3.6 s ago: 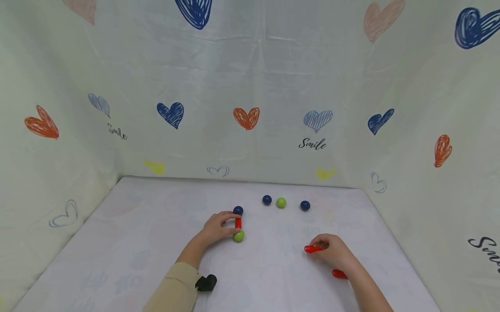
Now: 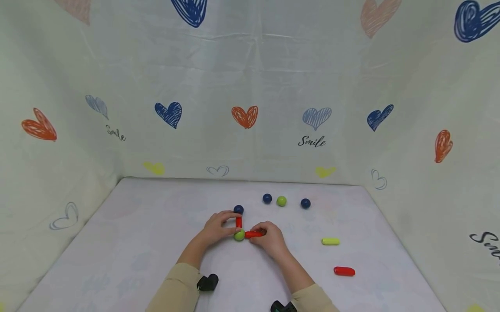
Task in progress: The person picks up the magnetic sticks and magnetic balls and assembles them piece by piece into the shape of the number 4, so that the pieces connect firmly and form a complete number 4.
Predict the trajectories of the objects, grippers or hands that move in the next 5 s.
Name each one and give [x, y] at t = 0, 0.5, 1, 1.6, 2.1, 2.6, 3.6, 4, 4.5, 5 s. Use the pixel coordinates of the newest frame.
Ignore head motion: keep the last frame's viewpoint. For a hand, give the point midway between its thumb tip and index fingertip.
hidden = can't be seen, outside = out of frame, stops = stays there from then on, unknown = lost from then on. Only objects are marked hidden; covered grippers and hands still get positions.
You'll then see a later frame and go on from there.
right hand: [247, 238] [248, 238] [251, 237] [256, 235] [266, 223] [267, 211] [264, 200] stops

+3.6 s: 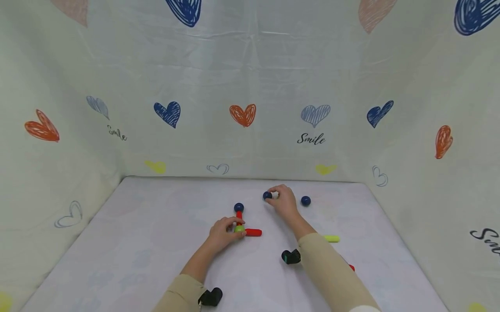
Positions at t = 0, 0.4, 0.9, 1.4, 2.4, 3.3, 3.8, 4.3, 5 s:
dark blue magnetic ball: [267, 196] [267, 196] [267, 196] [268, 195] [269, 202] [270, 214] [271, 218] [270, 222] [267, 228]
right hand: [264, 198] [263, 198] [264, 198] [264, 197] [265, 203] [267, 215] [268, 219] [269, 222] [264, 227]

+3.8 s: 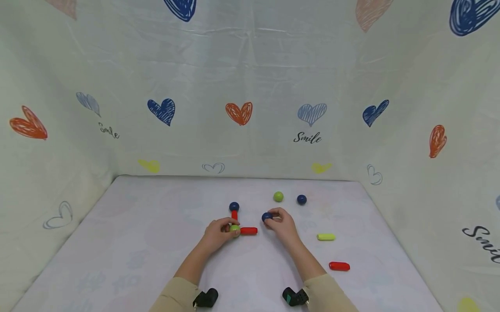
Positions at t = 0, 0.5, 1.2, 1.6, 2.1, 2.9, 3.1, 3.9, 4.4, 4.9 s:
dark blue magnetic ball: [267, 218] [267, 221] [263, 227] stops
right hand: [264, 218] [266, 222] [260, 226] [260, 229] [259, 231] [265, 230] [272, 233] [298, 238] [323, 253] [335, 265]

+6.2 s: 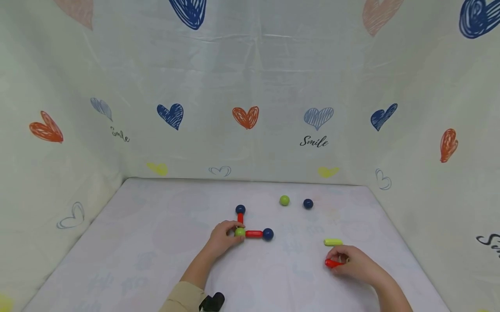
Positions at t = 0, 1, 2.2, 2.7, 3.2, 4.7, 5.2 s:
red magnetic stick: [334, 263] [295, 244] [274, 220] [270, 216] [268, 219] stops
left hand: [242, 236] [242, 236] [242, 236] [242, 236] [243, 235] [241, 229] [253, 227]
right hand: [330, 269] [292, 243] [271, 217] [267, 213] [264, 216] stops

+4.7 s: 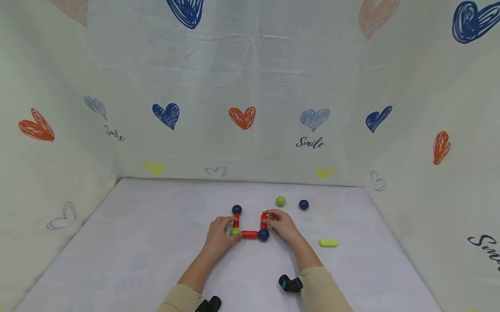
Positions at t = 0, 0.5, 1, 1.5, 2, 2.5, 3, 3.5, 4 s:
left hand: [237, 230] [249, 227] [255, 229] [259, 233] stops
right hand: [261, 219] [261, 219] [264, 219] [266, 218] [269, 211] [278, 201] stops

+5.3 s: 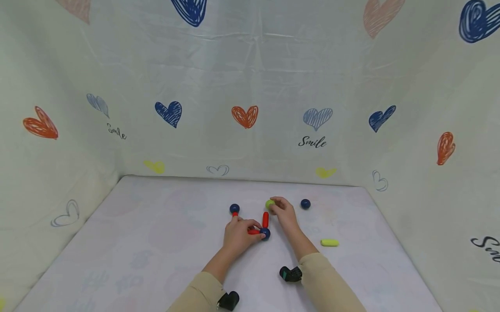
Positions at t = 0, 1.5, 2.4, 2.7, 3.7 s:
left hand: [260, 235] [260, 236] [242, 224] [236, 222] unknown
right hand: [268, 203] [264, 210] [263, 211] [263, 210] [262, 215]

